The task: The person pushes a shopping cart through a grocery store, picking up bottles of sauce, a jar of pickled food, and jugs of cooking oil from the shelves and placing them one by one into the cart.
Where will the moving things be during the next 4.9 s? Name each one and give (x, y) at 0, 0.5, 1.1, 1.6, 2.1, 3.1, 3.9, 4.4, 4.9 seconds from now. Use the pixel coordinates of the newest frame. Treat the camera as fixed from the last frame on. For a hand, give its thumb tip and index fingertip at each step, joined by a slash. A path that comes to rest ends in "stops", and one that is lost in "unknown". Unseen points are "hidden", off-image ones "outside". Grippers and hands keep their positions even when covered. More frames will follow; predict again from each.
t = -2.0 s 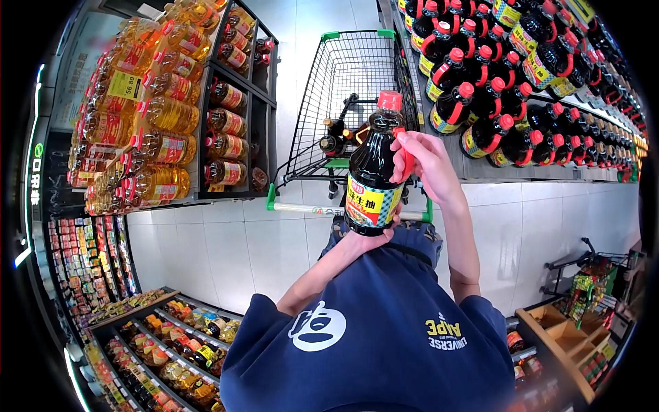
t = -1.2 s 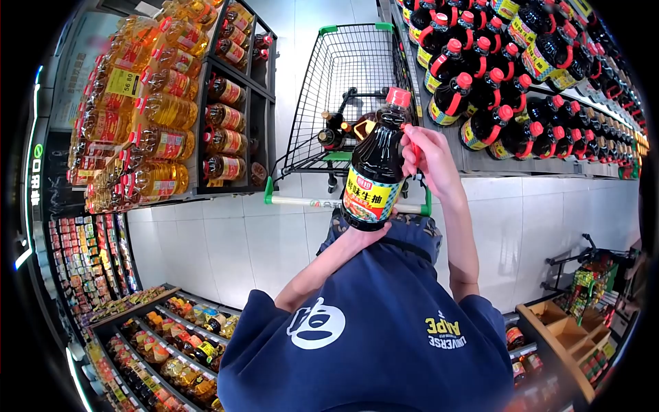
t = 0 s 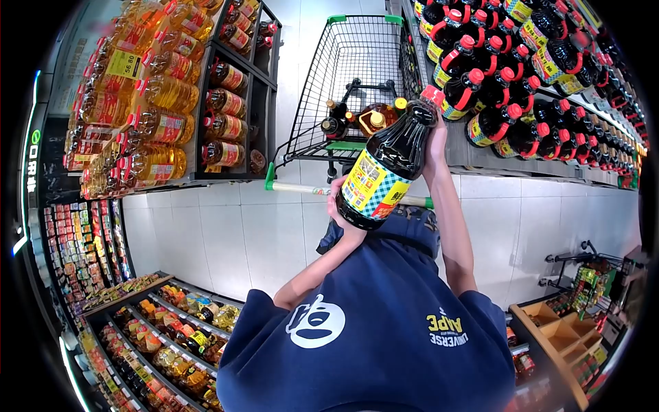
large dark soy sauce bottle with red cap: (385, 168) (394, 170) (398, 163) (384, 145) (348, 100) (340, 79) (344, 93) stops
left hand: (328, 198)/(351, 178) (340, 206)/(352, 176) (354, 201)/(357, 171) (331, 157)/(350, 147) (329, 120)/(345, 114) (293, 133)/(289, 123) (295, 134)/(290, 125) (297, 135)/(291, 129) (294, 144)/(287, 137)
right hand: (433, 107)/(407, 105) (439, 108)/(412, 111) (429, 104)/(421, 115) (434, 108)/(418, 102) (373, 69)/(371, 84) (352, 79)/(353, 82) (366, 94)/(365, 89) (399, 117)/(399, 111) (404, 147)/(405, 141)

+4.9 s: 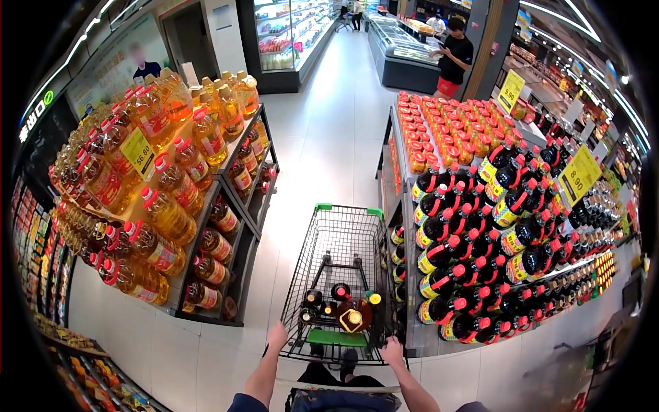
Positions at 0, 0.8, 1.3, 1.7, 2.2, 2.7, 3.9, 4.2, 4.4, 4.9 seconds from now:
black wire shopping cart with green trim: (342, 281) (331, 277) (324, 273) (322, 268) (327, 255) (327, 234) (335, 188) (333, 177) (332, 171) (332, 159)
left hand: (286, 329)/(279, 321) (271, 314)/(267, 304) (263, 304)/(262, 300) (263, 301)/(262, 297) (266, 287)/(262, 287) (272, 273)/(267, 272) (283, 225)/(279, 223) (283, 210)/(280, 209) (283, 201)/(281, 200) (284, 186)/(281, 186)
right hand: (385, 346)/(386, 340) (369, 339)/(368, 339) (360, 333)/(359, 334) (360, 328)/(360, 328) (360, 310)/(360, 312) (364, 287)/(365, 290) (367, 228)/(371, 232) (363, 215)/(368, 220) (361, 210)/(366, 214) (357, 197)/(362, 199)

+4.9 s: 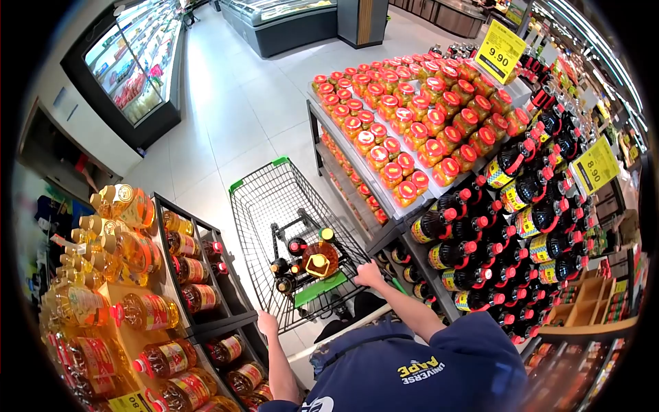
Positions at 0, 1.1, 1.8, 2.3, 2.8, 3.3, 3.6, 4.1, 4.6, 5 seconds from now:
black wire shopping cart with green trim: (291, 241) (284, 202) (284, 196) stops
left hand: (267, 314)/(264, 314) (267, 264)/(260, 263) (267, 250)/(261, 249) (266, 247)/(257, 242) (380, 157)/(377, 148) (463, 170)/(457, 150) stops
right hand: (358, 279)/(363, 275) (347, 218)/(350, 217) (347, 207)/(349, 208) (351, 200)/(351, 203) (401, 176)/(402, 174) (436, 169)/(459, 167) (441, 167)/(458, 175) (437, 167)/(455, 173) (432, 172)/(453, 175) (430, 167)/(452, 168)

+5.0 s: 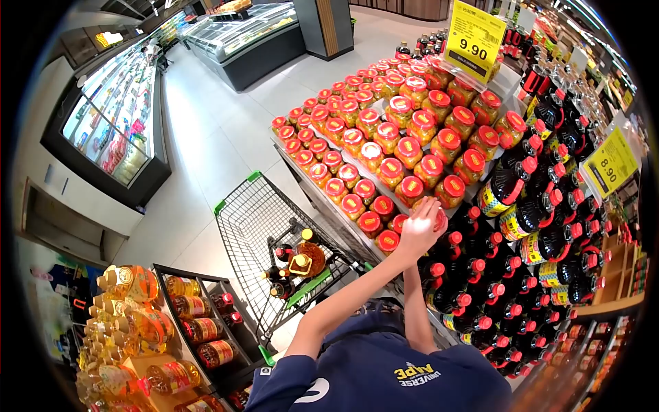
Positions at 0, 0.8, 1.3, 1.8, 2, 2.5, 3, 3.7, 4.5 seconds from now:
glass jar of pickled chili with red lid: (433, 222) (318, 269) (307, 288) (310, 289) (310, 288) (308, 290) (306, 296) (310, 301) (309, 295)
left hand: (444, 221)/(436, 203) (312, 268)/(304, 255) (275, 279)/(283, 272) (273, 278)/(283, 274) (274, 277)/(282, 273) (272, 279)/(280, 273) (269, 286)/(278, 276) (269, 290)/(285, 274) (280, 281)/(282, 274)
right hand: (407, 225)/(435, 217) (306, 285)/(309, 258) (297, 278)/(294, 279) (296, 279)/(296, 279) (296, 278)/(295, 278) (293, 280)/(292, 276) (297, 278)/(287, 283) (298, 275)/(282, 286) (302, 280)/(287, 278)

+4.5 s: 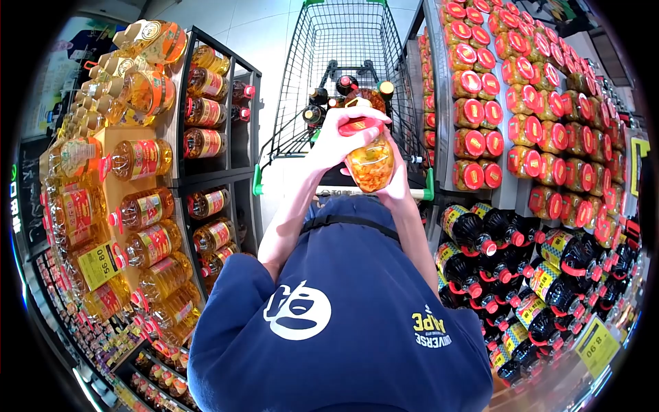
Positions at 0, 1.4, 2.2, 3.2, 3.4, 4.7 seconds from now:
glass jar of pickled chili with red lid: (368, 158) (360, 142) (335, 108) (328, 65) (339, 62) (366, 82)
left hand: (377, 130)/(386, 123) (355, 109)/(372, 112) (333, 97)/(323, 96) (333, 69)/(325, 60) (343, 67)/(340, 56) (367, 80)/(369, 76)
right hand: (399, 149)/(373, 127) (389, 127)/(348, 132) (322, 114)/(338, 88) (398, 78)/(403, 75) stops

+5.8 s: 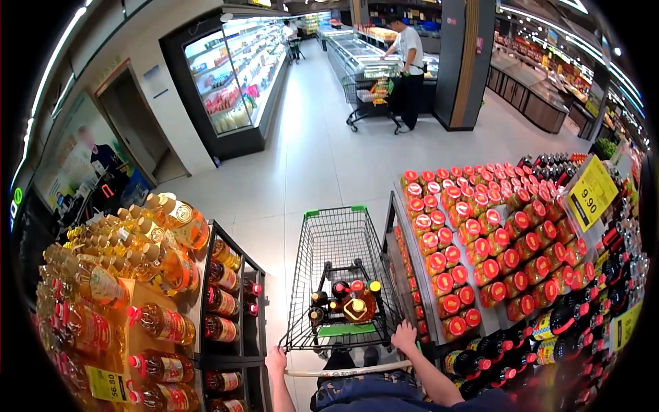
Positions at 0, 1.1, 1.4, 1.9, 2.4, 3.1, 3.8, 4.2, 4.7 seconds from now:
black wire shopping cart with green trim: (339, 278) (303, 306) (300, 311) (299, 318) (297, 321) (301, 320) (321, 303) (335, 296) (339, 289)
left hand: (282, 347)/(278, 351) (271, 344)/(271, 346) (268, 345)/(269, 347) (268, 350)/(271, 350) (270, 352)/(271, 351) (274, 354)/(272, 351) (275, 354)/(271, 349) (274, 354)/(272, 349) (272, 346)/(268, 344)
right hand: (393, 335)/(400, 325) (377, 359)/(384, 362) (374, 361)/(383, 365) (373, 365)/(381, 367) (373, 366)/(381, 369) (378, 363)/(384, 368) (375, 362)/(384, 366) (373, 362)/(382, 367) (365, 360)/(375, 364)

